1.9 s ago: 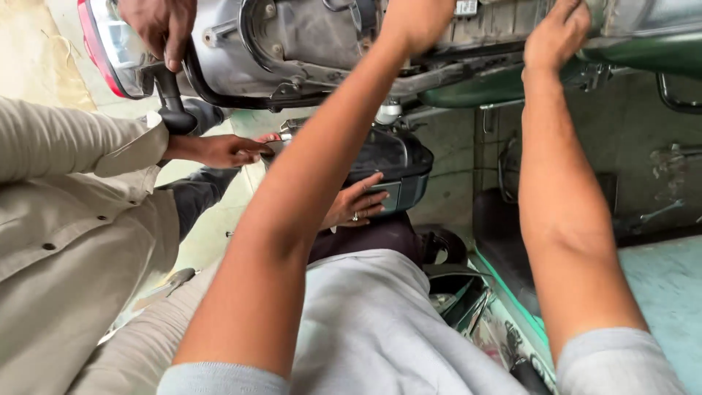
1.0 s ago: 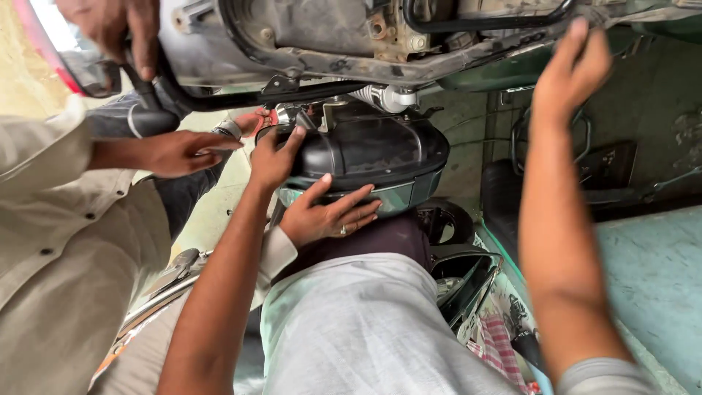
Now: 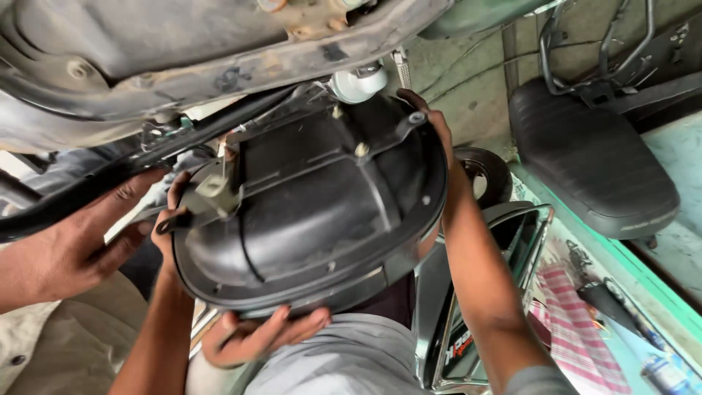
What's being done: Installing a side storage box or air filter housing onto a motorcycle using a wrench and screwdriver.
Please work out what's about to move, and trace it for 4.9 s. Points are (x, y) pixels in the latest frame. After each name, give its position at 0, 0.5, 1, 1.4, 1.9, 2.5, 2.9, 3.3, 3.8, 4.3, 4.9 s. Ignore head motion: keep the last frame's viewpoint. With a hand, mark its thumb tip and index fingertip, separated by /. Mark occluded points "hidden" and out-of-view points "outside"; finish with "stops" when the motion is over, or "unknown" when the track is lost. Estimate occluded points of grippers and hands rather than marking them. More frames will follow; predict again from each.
black oval side storage box: (313, 208) (288, 205) (284, 192) (349, 153) (360, 152) (332, 161) (340, 161) (339, 158) (347, 161) (357, 152) (321, 186)
left hand: (172, 203)/(185, 172) (160, 247)/(217, 260) (218, 188)/(247, 184) (211, 161)/(220, 162) (210, 146)/(219, 144) (203, 160)/(217, 158) (217, 163)/(218, 158) (198, 149)/(214, 140) (211, 157)/(225, 148) (212, 146)/(233, 146) (201, 180)/(211, 175)
right hand: (428, 107)/(397, 90) (417, 108)/(397, 102) (413, 90)/(380, 76) (457, 54)/(441, 55) (441, 61)/(416, 58) (439, 71)/(410, 65) (442, 69)/(413, 66) (425, 84)/(398, 78) (408, 94)/(386, 91) (383, 102)/(365, 103) (411, 102)/(391, 102)

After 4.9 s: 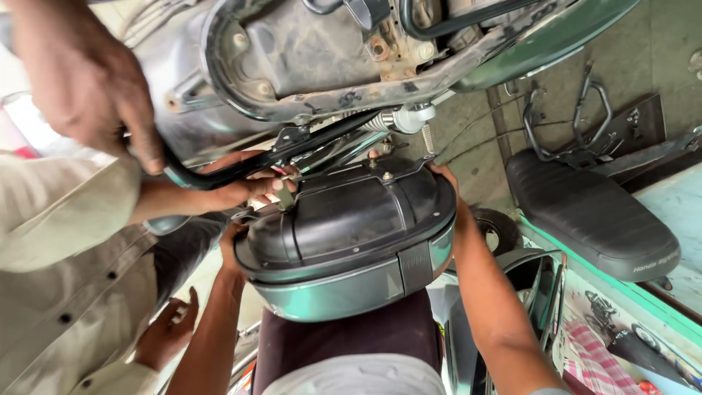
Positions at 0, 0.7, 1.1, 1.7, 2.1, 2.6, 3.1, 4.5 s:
black oval side storage box: (346, 239) (354, 249) (356, 262) (369, 270) (355, 272) (347, 272) (358, 249) (329, 230)
left hand: (241, 225)/(250, 221) (235, 229)/(247, 211) (209, 235)/(223, 212) (205, 234)/(225, 224) (225, 247)/(244, 240) (229, 278)/(248, 262) (289, 290)/(346, 329) (279, 336)/(337, 328)
right hand: (433, 164)/(415, 164) (446, 183)/(426, 176) (473, 179)/(444, 185) (479, 208)/(462, 194) (456, 223)/(453, 206) (440, 201)/(421, 198) (457, 182)/(432, 162) (423, 166)/(403, 152)

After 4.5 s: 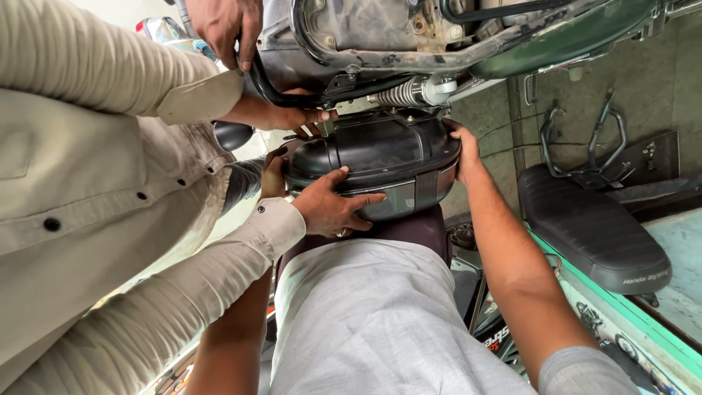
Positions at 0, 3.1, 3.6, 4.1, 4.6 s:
black oval side storage box: (373, 165) (307, 176) (307, 181) (316, 153) (345, 170)
left hand: (326, 229)/(371, 231) (330, 27)/(332, 10) outside (246, 206)/(221, 180) (277, 217)/(271, 204)

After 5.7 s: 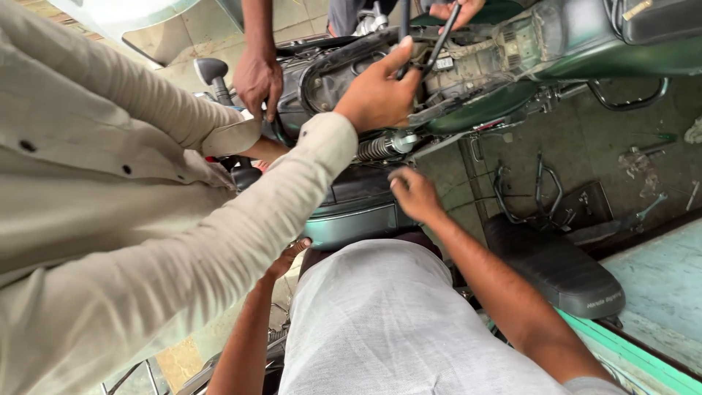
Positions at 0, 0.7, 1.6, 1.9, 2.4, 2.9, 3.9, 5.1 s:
black oval side storage box: (356, 206) (352, 212) (365, 198) (370, 191) (357, 187) (373, 189) stops
left hand: (311, 245)/(292, 229) (316, 247)/(291, 220) (325, 241)/(312, 232) (334, 233)/(314, 217) (312, 247)/(301, 250) (364, 197)/(358, 204) (244, 117)/(247, 113) (206, 81)/(202, 87)
right hand: (396, 181)/(393, 176) outside (436, 141)/(433, 143) (438, 180)/(436, 180) (419, 153)/(410, 166) (442, 130)/(437, 129) (330, 127)/(324, 129) (239, 45)/(240, 47)

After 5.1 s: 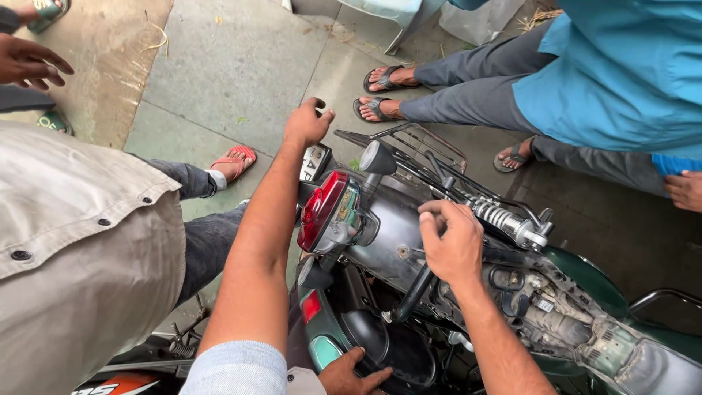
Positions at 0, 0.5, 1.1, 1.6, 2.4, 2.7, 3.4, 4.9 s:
black oval side storage box: (367, 329) (367, 329) (367, 329) (367, 329) (367, 329) (367, 329) (367, 329) (386, 347)
left hand: (332, 113)/(320, 106) (331, 103)/(320, 97) (323, 36)/(335, 47) (336, 54)/(346, 88) (330, 42)/(327, 22) (330, 31)/(329, 27) (404, 312)/(403, 284) (409, 344)/(393, 321)
right hand: (425, 216)/(423, 212) (426, 217)/(424, 214) (425, 219)/(420, 218) (424, 217)/(420, 215) (422, 219)/(420, 217) (419, 219)/(416, 216) (425, 358)/(429, 335) (464, 375)/(460, 364)

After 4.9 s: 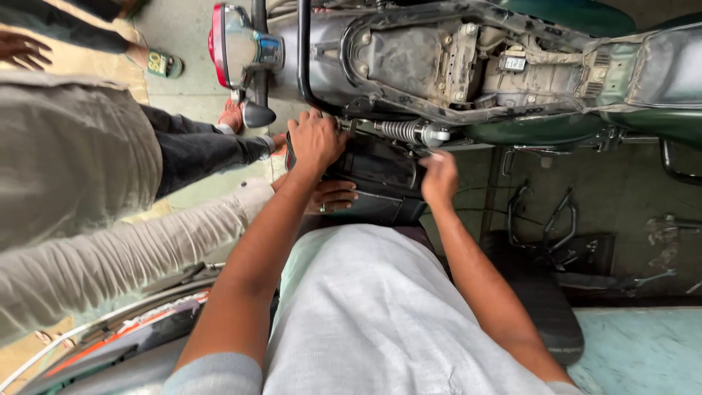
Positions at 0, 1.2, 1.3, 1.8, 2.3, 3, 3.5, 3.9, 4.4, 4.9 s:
black oval side storage box: (364, 178) (361, 184) (363, 180) (350, 189) (357, 180) (360, 178) (356, 188) (366, 177) (360, 181) (359, 186)
small metal bolt: hidden hidden hidden (361, 154) (396, 181) (445, 159) (436, 164) (441, 155) (394, 152) (353, 137)
left hand: (352, 140)/(335, 132) (342, 133)/(328, 142) (342, 133)/(329, 142) (343, 138)/(332, 140) (344, 139)/(329, 136) (344, 133)/(323, 133) (339, 145)/(316, 138) (342, 141)/(316, 132) (347, 138)/(323, 137) (347, 140)/(332, 141)
right hand: (437, 161)/(433, 156) (432, 174)/(422, 176) (441, 172)/(431, 175) (358, 150)/(357, 146) (406, 157)/(400, 158) (464, 149)/(455, 148) (455, 154)/(446, 153) (458, 150)/(449, 151) (396, 152)/(395, 150) (354, 139)/(351, 140)

